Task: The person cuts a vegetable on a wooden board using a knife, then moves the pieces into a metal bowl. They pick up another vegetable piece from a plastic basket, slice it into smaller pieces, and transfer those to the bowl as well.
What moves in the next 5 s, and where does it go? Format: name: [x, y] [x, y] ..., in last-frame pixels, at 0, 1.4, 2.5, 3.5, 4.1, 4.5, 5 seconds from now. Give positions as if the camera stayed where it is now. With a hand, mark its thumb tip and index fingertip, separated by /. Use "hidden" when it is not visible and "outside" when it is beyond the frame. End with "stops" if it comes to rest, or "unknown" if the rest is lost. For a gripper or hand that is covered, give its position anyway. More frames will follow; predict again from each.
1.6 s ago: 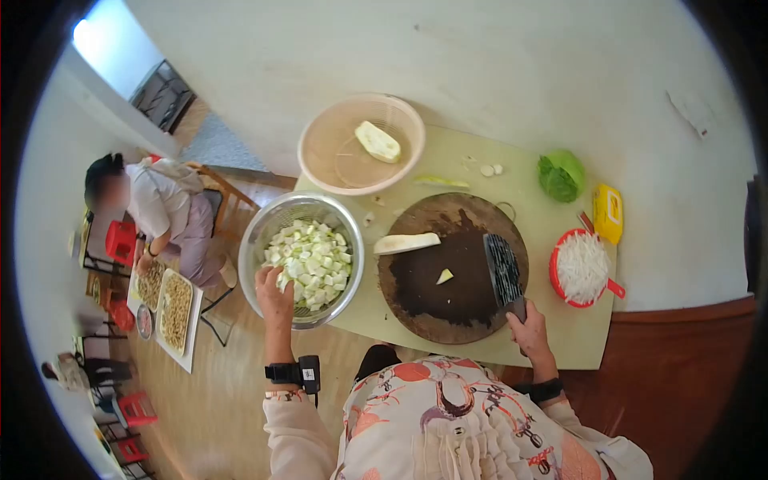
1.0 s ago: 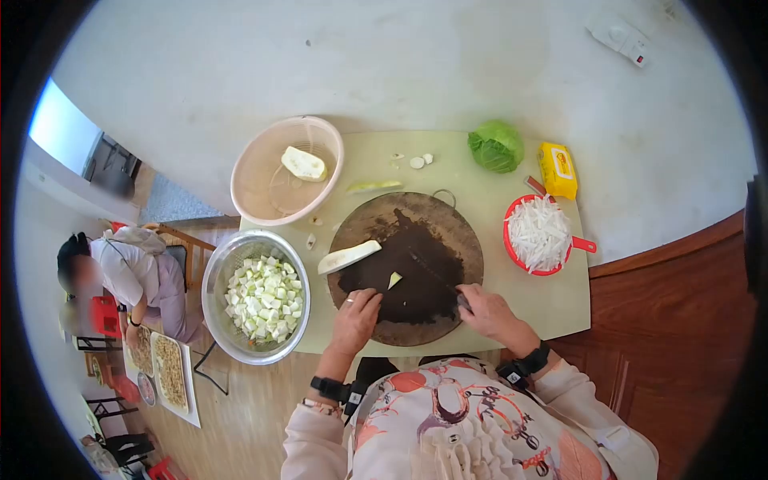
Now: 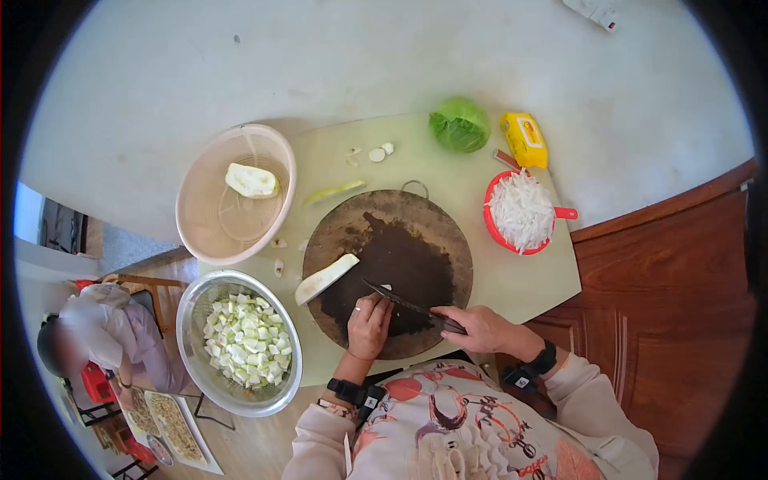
dark cleaver: [412, 306] [407, 304] [409, 289] [420, 308] [428, 298] [424, 311] [418, 309]
right hand: [445, 335]/[435, 308] [450, 331]/[436, 301] [440, 316]/[436, 297] [454, 338]/[450, 313] [454, 325]/[450, 303] [460, 344]/[454, 318] [448, 334]/[444, 312]

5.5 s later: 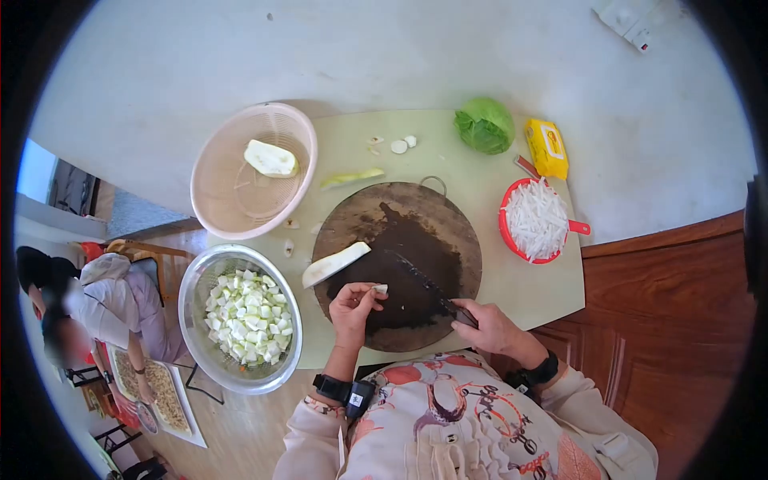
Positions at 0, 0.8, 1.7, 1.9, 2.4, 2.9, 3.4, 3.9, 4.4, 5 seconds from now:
dark cleaver: [428, 284] [406, 282] [472, 272] [462, 272] [460, 272] [458, 274] [432, 280] [410, 292] [401, 288] [401, 292]
long peeled vegetable strip: [336, 264] [336, 264] [336, 264] [336, 264] [338, 259] [379, 278] [382, 284] [372, 291] hidden hidden
left hand: [372, 291]/[371, 288] [350, 259]/[390, 259] [392, 248]/[396, 245] [270, 271]/[267, 258] [347, 272]/[341, 245] [372, 298]/[369, 274] [380, 312]/[382, 287] [386, 311]/[387, 300] [384, 310]/[386, 298] [385, 309]/[384, 294]
right hand: [455, 327]/[451, 304] [442, 307]/[446, 317] [486, 312]/[487, 314] [480, 311]/[478, 303] [477, 312]/[479, 295] [470, 312]/[471, 296] [458, 317]/[459, 293] [441, 320]/[439, 297] stops

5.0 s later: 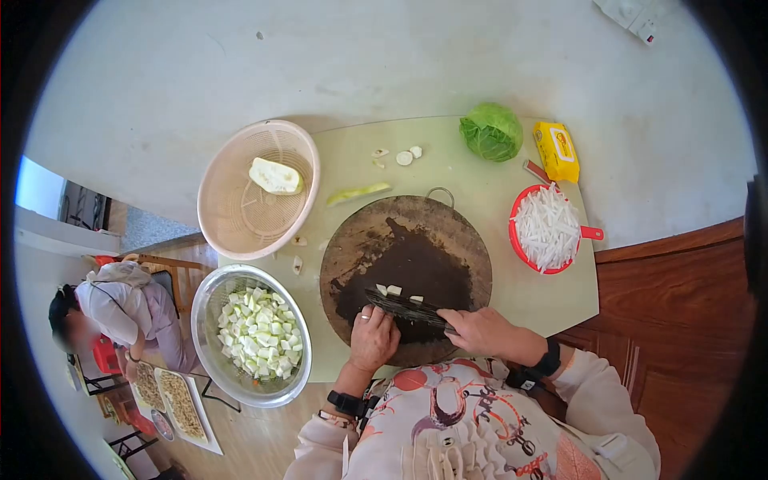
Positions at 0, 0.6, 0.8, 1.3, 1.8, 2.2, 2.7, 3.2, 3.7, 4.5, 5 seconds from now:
dark cleaver: [408, 310] [387, 300] [404, 292] [399, 306] [408, 312] [409, 315] [406, 310] [389, 310] [410, 321] [405, 320] [385, 313]
right hand: [447, 335]/[444, 312] [425, 324]/[422, 305] [437, 322]/[436, 302] [436, 335]/[431, 311] [447, 340]/[445, 318] [448, 340]/[446, 320] [443, 336]/[440, 314] [424, 337]/[420, 315] [450, 350]/[446, 326] [444, 346]/[441, 323] [419, 337]/[415, 317]

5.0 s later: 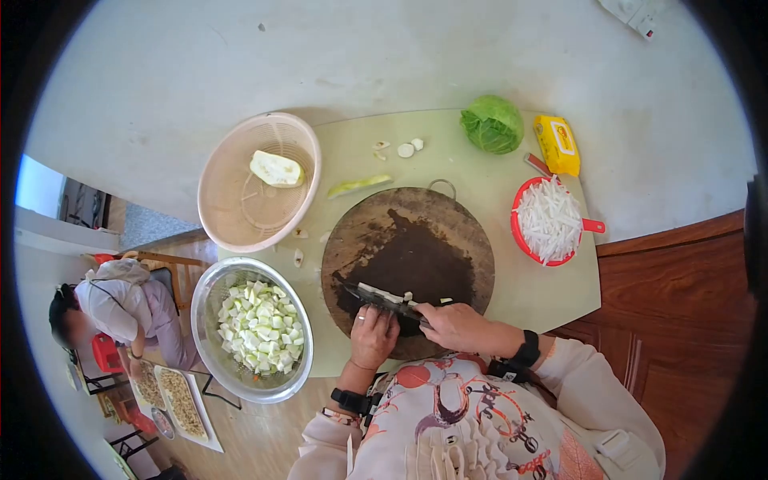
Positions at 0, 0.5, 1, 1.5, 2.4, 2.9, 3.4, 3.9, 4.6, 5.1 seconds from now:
dark cleaver: [388, 305] [413, 317] [395, 299] [408, 317] [347, 297] [259, 308] [250, 306] [400, 245] [475, 269] [476, 269]
long peeled vegetable strip: hidden hidden [386, 311] [384, 317] [380, 328] stops
left hand: [391, 319]/[390, 309] [392, 320]/[389, 312] [392, 321]/[388, 309] [392, 324]/[387, 313] [294, 292]/[320, 266] [238, 348]/[239, 327] [231, 333]/[247, 311] [350, 309]/[346, 298] [438, 323]/[451, 297] [445, 319]/[452, 306]
right hand: [422, 329]/[418, 309] [451, 344]/[445, 321] [428, 327]/[426, 308] [443, 346]/[441, 324] [398, 326]/[404, 328] [291, 321]/[306, 331] [277, 320]/[287, 326] [429, 281]/[433, 282] [491, 305]/[495, 308] [493, 305]/[494, 302]

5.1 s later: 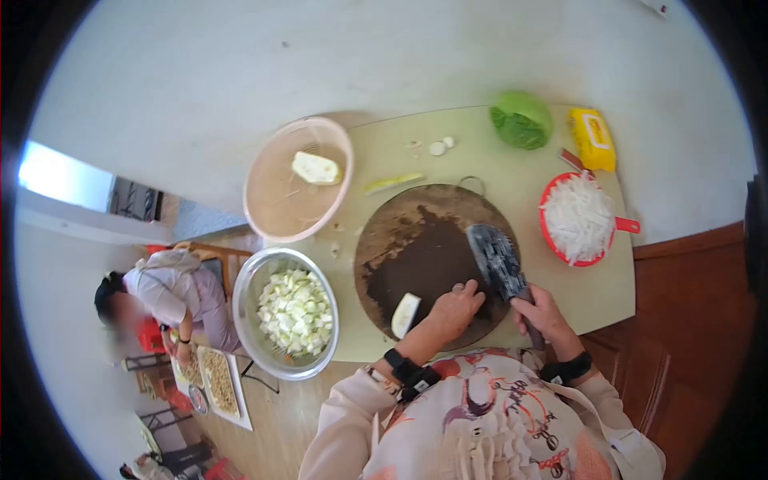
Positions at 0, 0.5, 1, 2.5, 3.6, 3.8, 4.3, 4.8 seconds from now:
dark cleaver: [499, 265] [501, 265] [499, 265] [456, 291] [457, 295] [450, 290] [451, 294] [440, 287]
long peeled vegetable strip: [404, 314] [404, 314] [404, 314] [427, 296] hidden hidden hidden hidden
left hand: [468, 314]/[475, 301] [407, 294]/[406, 284] [369, 318]/[363, 304] [439, 301]/[438, 285] stops
right hand: [514, 302]/[515, 300] [515, 300]/[518, 302] [513, 300]/[515, 298] [491, 327]/[492, 302] [490, 331]/[492, 309] [484, 325]/[490, 311] [485, 327]/[489, 309] [470, 318]/[472, 298]

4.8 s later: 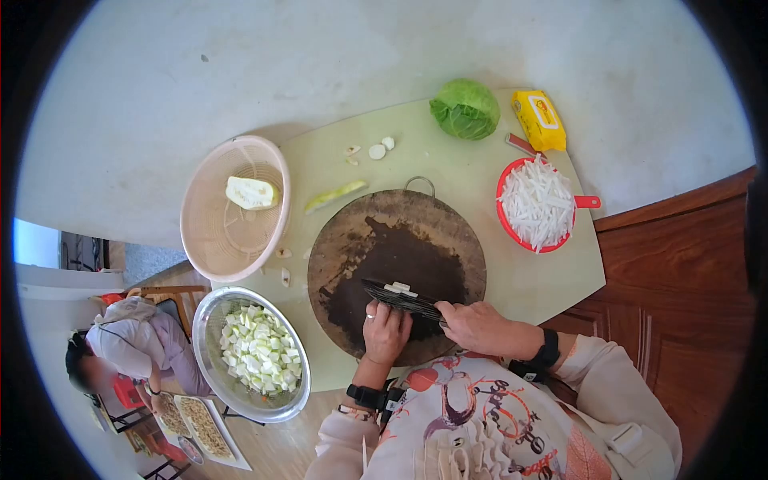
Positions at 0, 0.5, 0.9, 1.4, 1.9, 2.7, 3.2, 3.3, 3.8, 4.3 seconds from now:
dark cleaver: [404, 301] [427, 313] [424, 312] [418, 311] [423, 316] [421, 320] [396, 309] [407, 308] [420, 326] [407, 318]
left hand: [403, 312]/[401, 304] [403, 315]/[400, 306] [403, 316]/[401, 310] [404, 316]/[400, 308] [403, 319]/[399, 310] [400, 322]/[396, 314] [400, 320]/[396, 314] [401, 318]/[397, 312] [397, 332]/[396, 317] [397, 330]/[397, 317]
right hand: [443, 327]/[441, 306] [468, 341]/[467, 321] [465, 339]/[466, 323] [460, 337]/[459, 318] [464, 343]/[465, 326] [465, 347]/[463, 328] [435, 334]/[432, 314] [440, 332]/[437, 311] [465, 354]/[463, 331] [450, 345]/[446, 321]

